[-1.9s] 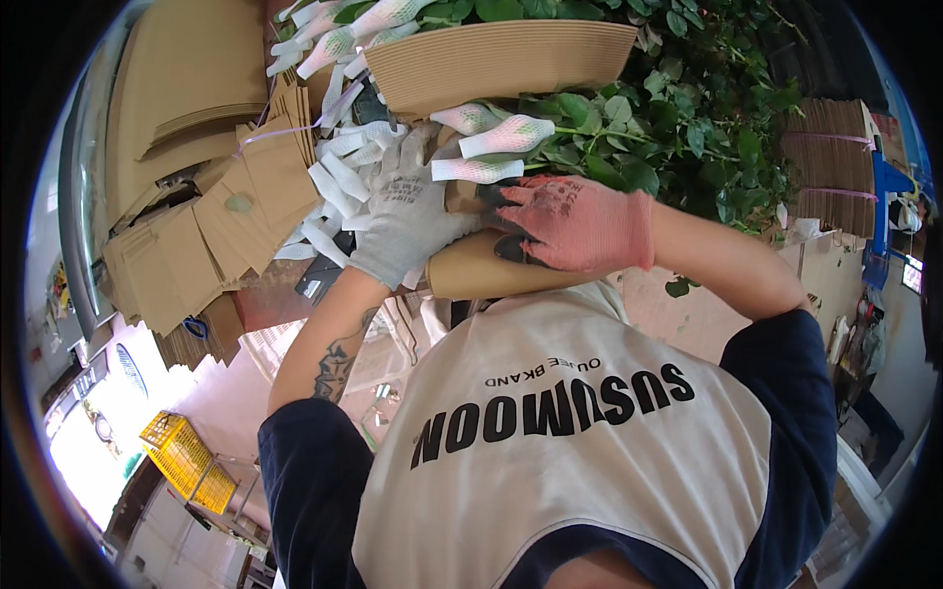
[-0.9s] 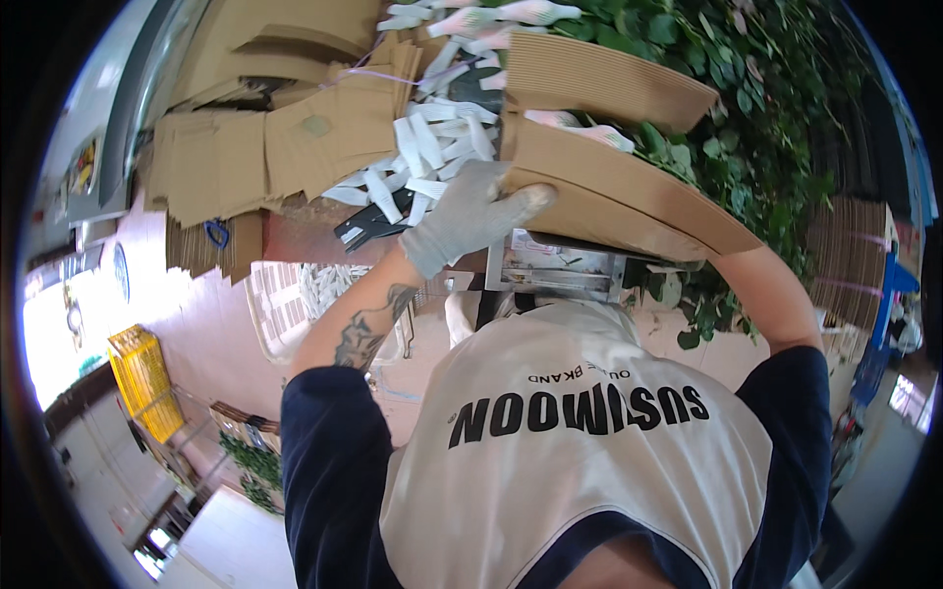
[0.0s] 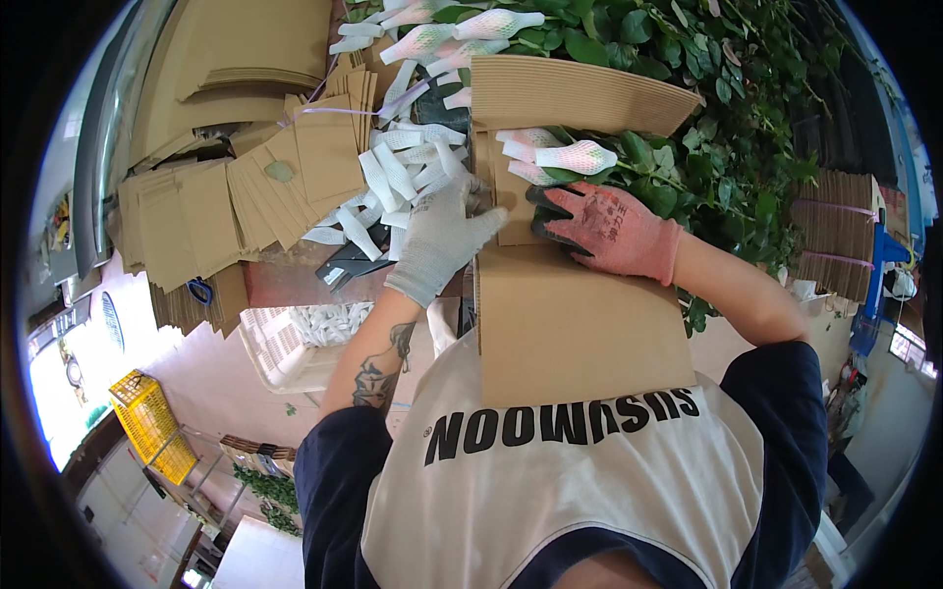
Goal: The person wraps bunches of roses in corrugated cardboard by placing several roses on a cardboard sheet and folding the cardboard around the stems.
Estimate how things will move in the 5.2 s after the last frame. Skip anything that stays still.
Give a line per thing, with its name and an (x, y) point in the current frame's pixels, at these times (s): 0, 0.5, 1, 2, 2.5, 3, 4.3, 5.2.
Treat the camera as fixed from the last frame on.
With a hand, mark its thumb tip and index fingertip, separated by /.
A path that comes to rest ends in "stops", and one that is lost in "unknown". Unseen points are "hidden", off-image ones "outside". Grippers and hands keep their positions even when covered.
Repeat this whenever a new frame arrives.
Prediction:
pink rose: (548, 177) (548, 177) (548, 177) (548, 177) (548, 228) (540, 232) (525, 245) (531, 242)
white foam net sleeve: (530, 172) (530, 172) (530, 172) (530, 172) (538, 219) (524, 233) (508, 245) (511, 241)
left hand: (501, 215)/(482, 195) (498, 196)/(475, 186) (502, 211)/(478, 199) (505, 223)/(494, 179) (497, 235)/(488, 221) (473, 199)/(469, 186) (495, 230)/(471, 224) (496, 229)/(475, 223)
right hand: (578, 255)/(552, 225) (573, 249)/(558, 221) (562, 254)/(550, 222) (566, 252)/(562, 225) (584, 258)/(573, 223) (564, 242)/(546, 212) (551, 256)/(542, 226) (557, 255)/(552, 228)

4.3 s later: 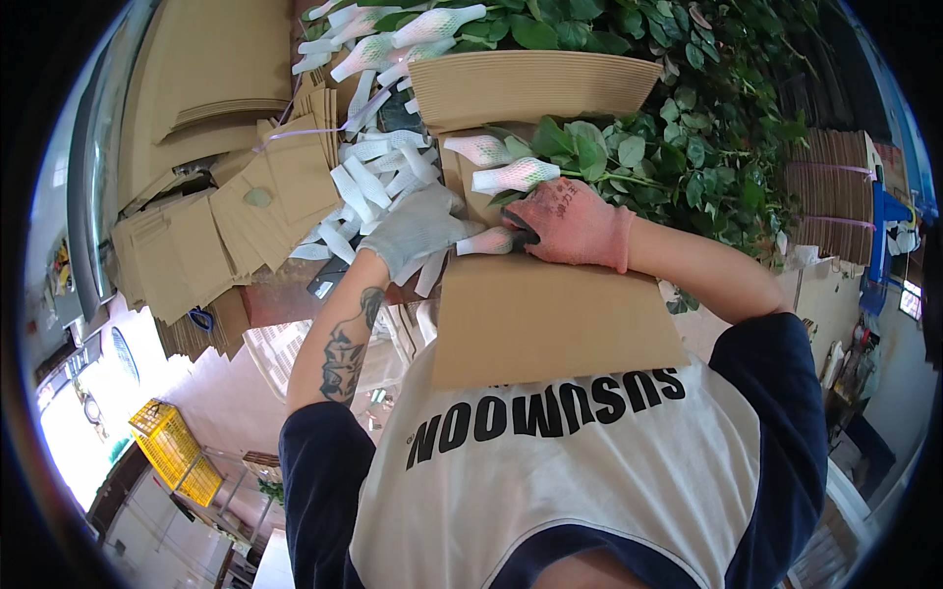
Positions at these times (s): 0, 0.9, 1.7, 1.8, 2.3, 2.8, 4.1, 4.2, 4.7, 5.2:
pink rose: hidden hidden hidden hidden (522, 193) (512, 207) (504, 214) (495, 214) (491, 213) (484, 213)
pink rose: (489, 149) (489, 149) (489, 149) (489, 149) (489, 149) (489, 149) (489, 149) (489, 149) (500, 145) (496, 191)
pink rose: (530, 174) (530, 174) (530, 174) (535, 179) (543, 146) stops
white foam net sleeve: (483, 243) (488, 237) (449, 167) (449, 167) hidden hidden hidden hidden hidden hidden
white foam net sleeve: hidden hidden hidden hidden (508, 193) (496, 209) hidden hidden hidden hidden
white foam net sleeve: (476, 147) (476, 147) (476, 147) (476, 147) (476, 147) (476, 147) (476, 147) (476, 147) (489, 140) (486, 193)
white foam net sleeve: (514, 177) (514, 177) (514, 177) (518, 184) (531, 148) stops
left hand: (474, 228)/(451, 224) (472, 227)/(453, 223) (495, 275)/(498, 240) (493, 274)/(494, 246) (498, 272)/(493, 254) (494, 274)/(485, 260) (502, 260)/(503, 234) (505, 261)/(508, 236) (505, 259)/(511, 235) (497, 256)/(500, 229)
right hand: (531, 248)/(520, 219) (537, 247)/(530, 220) (562, 234)/(542, 193) (571, 196)/(558, 151) (594, 185)/(580, 148) (533, 227)/(529, 199) (535, 220)/(520, 188) (540, 205)/(526, 167) (536, 190)/(519, 158) (542, 204)/(511, 178)

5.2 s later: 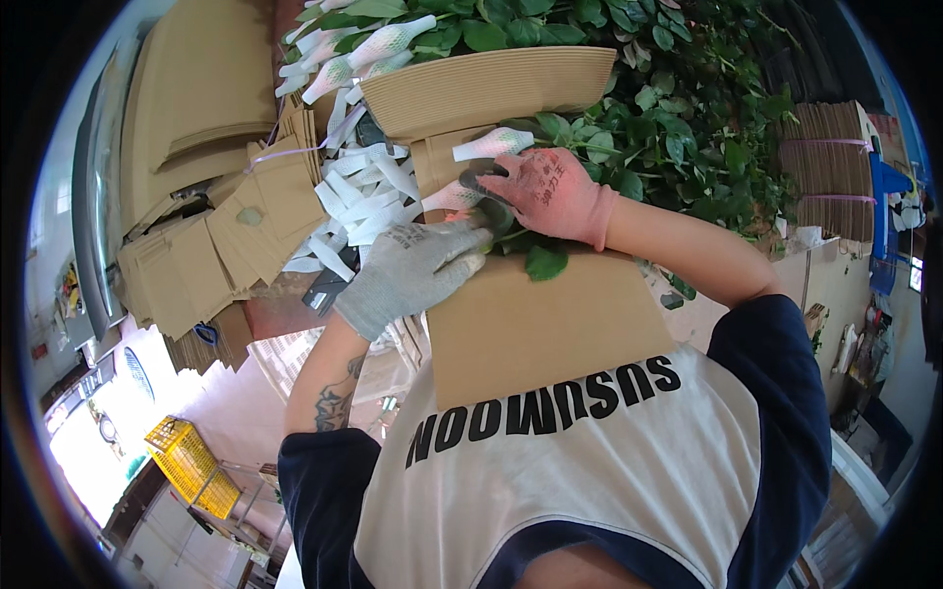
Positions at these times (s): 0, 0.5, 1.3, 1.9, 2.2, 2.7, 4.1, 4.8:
pink rose: (460, 218) (461, 225) (476, 223) (478, 223) (472, 224) stops
pink rose: (505, 141) (505, 141) (506, 147) (463, 169) (462, 169) (466, 168) hidden hidden
white foam net sleeve: (492, 144) (492, 144) (491, 151) (444, 174) (445, 173) (452, 172) hidden hidden
left hand: (472, 259)/(475, 232) (402, 220)/(402, 203) (470, 244)/(469, 196) (473, 246)/(468, 204) (464, 231)/(460, 194) (420, 189)/(420, 175) (471, 217)/(458, 176) (475, 208)/(463, 166)
right hand: (518, 205)/(484, 181) (512, 197)/(483, 174) (543, 153)/(522, 121) (501, 178)/(481, 151) (508, 181)/(482, 158) (509, 178)/(483, 149) outside unknown

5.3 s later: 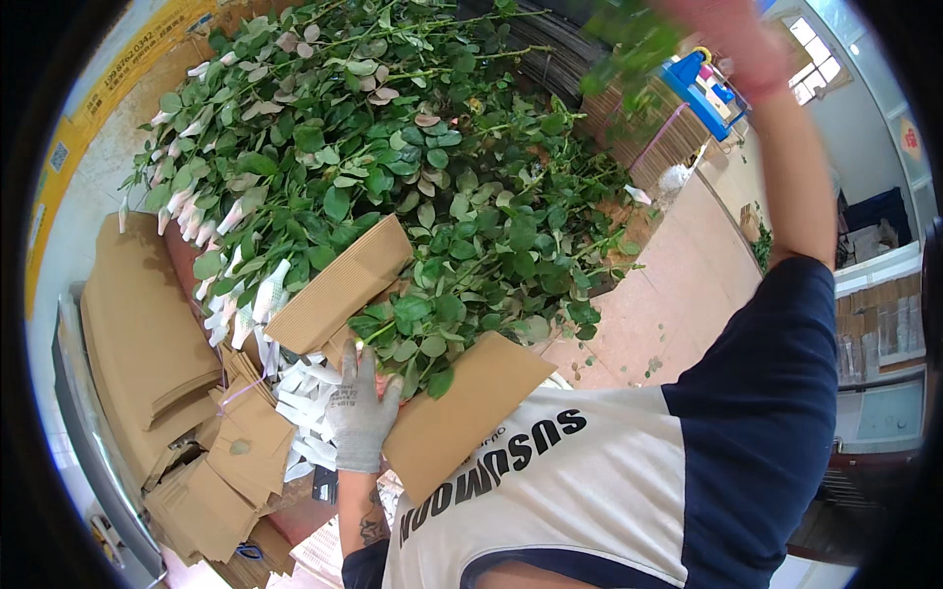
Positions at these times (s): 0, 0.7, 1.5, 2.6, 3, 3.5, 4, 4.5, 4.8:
pink rose: (641, 29) (361, 325) (353, 329) (343, 337) (343, 334) stops
left hand: (396, 380)/(365, 346) (400, 379)/(374, 356) (337, 357)/(331, 354) (296, 410)/(295, 411) (352, 358)/(340, 366) (336, 366)/(342, 339) (348, 367)/(353, 346) (378, 369)/(355, 345) (378, 368)/(356, 345)
right hand: outside (398, 317)/(366, 310) (386, 319)/(365, 316) (377, 318)/(354, 315) (381, 321)/(361, 316) (382, 330)/(361, 326) (400, 353)/(389, 336) (415, 366)/(414, 356) (414, 367)/(414, 357)

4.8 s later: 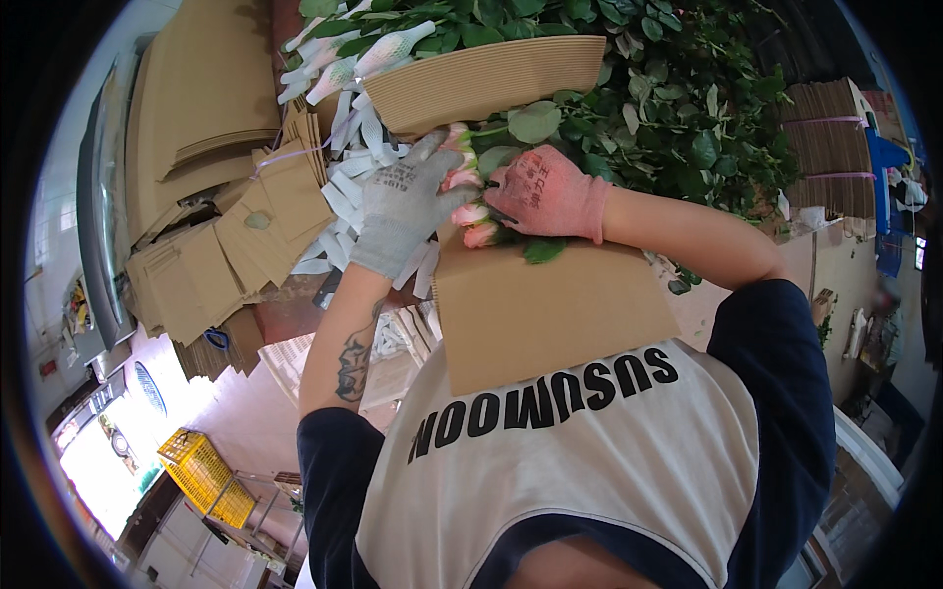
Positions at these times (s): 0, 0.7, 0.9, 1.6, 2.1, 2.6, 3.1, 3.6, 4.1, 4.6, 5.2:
left hand: (469, 195)/(456, 158) (460, 205)/(450, 161) (433, 205)/(419, 164) (456, 228)/(433, 154) (461, 229)/(436, 158) (450, 186)/(439, 146) (371, 198)/(363, 186) (452, 228)/(447, 223) (442, 231)/(442, 228) (437, 172)/(436, 172) (451, 204)/(449, 207)
right hand: (510, 214)/(515, 203) (514, 233)/(514, 214) (522, 236)/(524, 216) (522, 234)/(518, 215) (524, 223)/(522, 212) (529, 226)/(525, 210) (524, 228)/(522, 214) (521, 232)/(514, 216) (515, 236)/(509, 214) (515, 230)/(513, 214) (517, 228)/(515, 214)

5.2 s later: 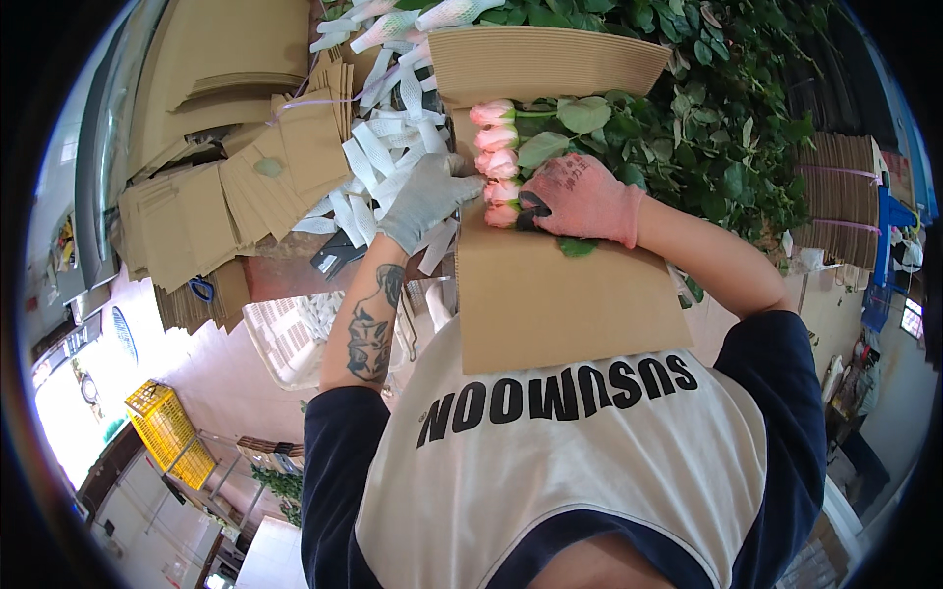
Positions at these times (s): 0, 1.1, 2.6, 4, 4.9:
corrugated cardboard sheet: (560, 259) (559, 254) (555, 156) (533, 175) (544, 171)
black stapler: (336, 255) (336, 255) (336, 255) (281, 236) (386, 87)
left hand: (475, 183)/(471, 185) (476, 181)/(462, 173) (468, 152)/(450, 157) (244, 249)/(226, 216) (379, 86)/(345, 60)
right hand: (541, 217)/(540, 203) (541, 225)/(540, 207) (605, 134)/(595, 98) (526, 215)/(508, 151) (524, 213)/(506, 145)

